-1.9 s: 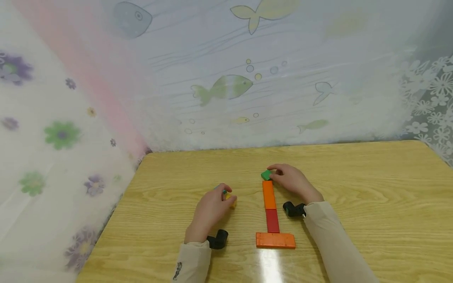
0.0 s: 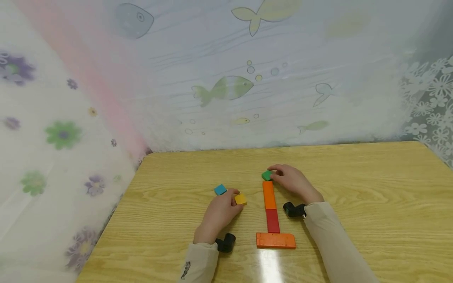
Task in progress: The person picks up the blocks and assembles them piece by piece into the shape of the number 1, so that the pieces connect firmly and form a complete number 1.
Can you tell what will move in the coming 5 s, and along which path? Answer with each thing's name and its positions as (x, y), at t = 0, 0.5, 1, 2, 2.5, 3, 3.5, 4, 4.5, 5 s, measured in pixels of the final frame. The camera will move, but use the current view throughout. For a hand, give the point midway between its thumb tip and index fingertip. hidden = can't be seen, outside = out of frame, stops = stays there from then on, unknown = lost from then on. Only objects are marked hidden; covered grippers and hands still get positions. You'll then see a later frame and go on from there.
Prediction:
small yellow square block: (241, 200) (244, 196) (244, 192) (246, 182) (248, 179) (252, 178) (255, 176) stops
left hand: (239, 199) (241, 196) (241, 192) (244, 182) (245, 179) (248, 178) (249, 178) (250, 178) stops

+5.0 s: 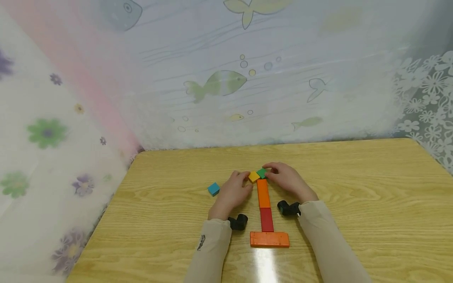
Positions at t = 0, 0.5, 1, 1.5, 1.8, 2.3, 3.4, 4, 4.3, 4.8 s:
small blue square block: (214, 189) (214, 189) (214, 189) (214, 190) (215, 190) (215, 190) (218, 184) (222, 183) stops
left hand: (249, 178) (248, 179) (246, 176) (231, 180) (221, 181) (213, 183) (217, 186) (223, 186) (225, 185) (226, 184)

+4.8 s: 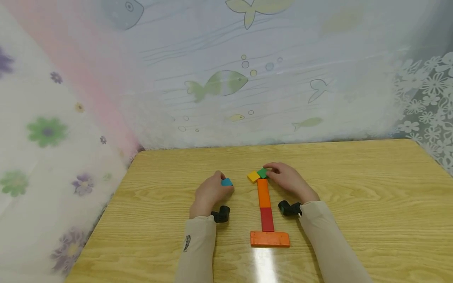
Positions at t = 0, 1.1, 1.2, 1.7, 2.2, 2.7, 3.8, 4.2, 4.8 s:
small blue square block: (226, 182) (235, 183) (236, 182) (241, 183) (244, 184) (246, 183) stops
left hand: (226, 184) (235, 183) (235, 183) (240, 183) (243, 185) (243, 184) stops

